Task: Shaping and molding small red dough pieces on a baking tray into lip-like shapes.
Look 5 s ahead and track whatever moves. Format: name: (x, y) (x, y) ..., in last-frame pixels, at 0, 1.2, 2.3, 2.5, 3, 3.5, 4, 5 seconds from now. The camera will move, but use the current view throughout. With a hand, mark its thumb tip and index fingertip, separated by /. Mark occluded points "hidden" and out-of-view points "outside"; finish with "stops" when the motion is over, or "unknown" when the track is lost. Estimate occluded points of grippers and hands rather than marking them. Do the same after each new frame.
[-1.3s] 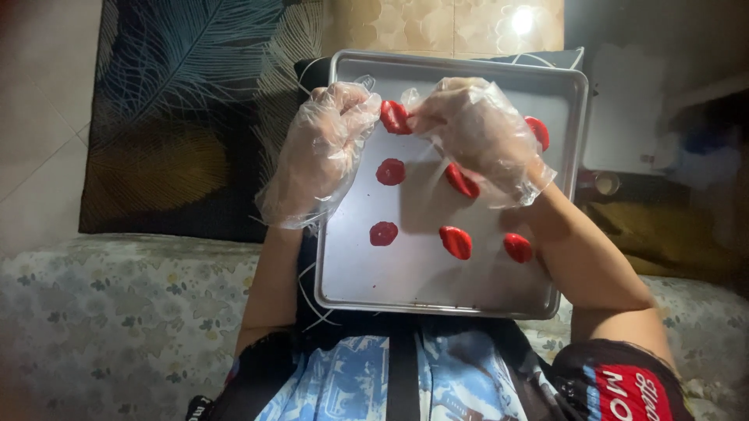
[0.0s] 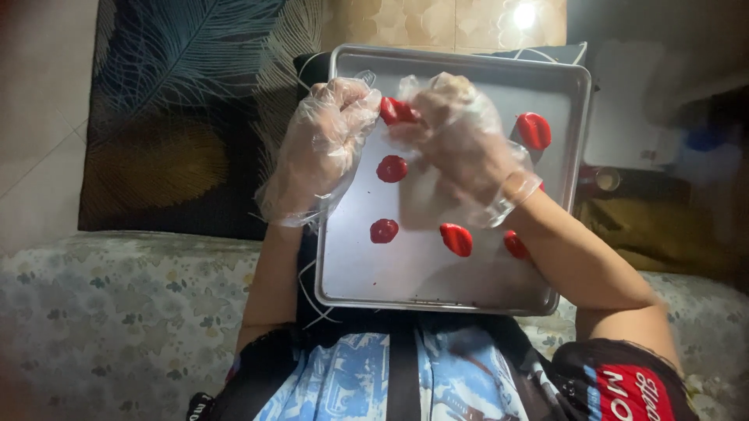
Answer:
left hand: (369, 117)/(382, 103) (368, 121)/(386, 110) (373, 118)/(382, 103) (372, 119)/(382, 105) (371, 116)/(381, 104) (368, 115)/(373, 102) (366, 109)/(364, 100) (362, 111)/(370, 106)
right hand: (404, 106)/(413, 115) (434, 125)/(406, 131) (445, 107)/(431, 133) (428, 114)/(436, 138) (429, 121)/(425, 135) (441, 107)/(393, 120) (392, 112)/(380, 85) (464, 87)/(400, 95)

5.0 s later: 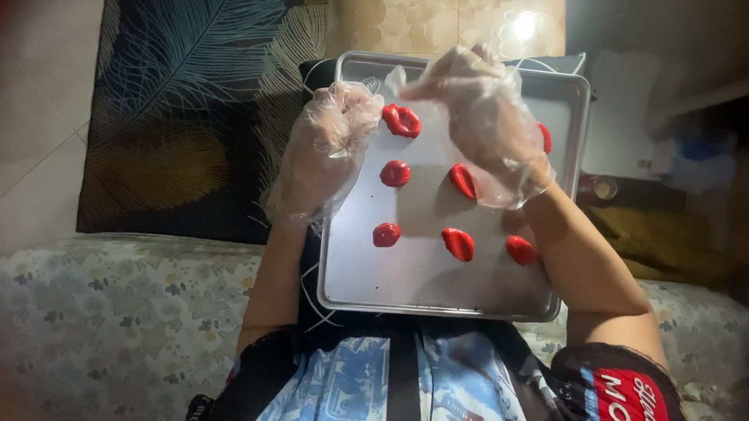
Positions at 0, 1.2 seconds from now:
right hand: (468, 92)/(404, 98) (398, 97)/(411, 117)

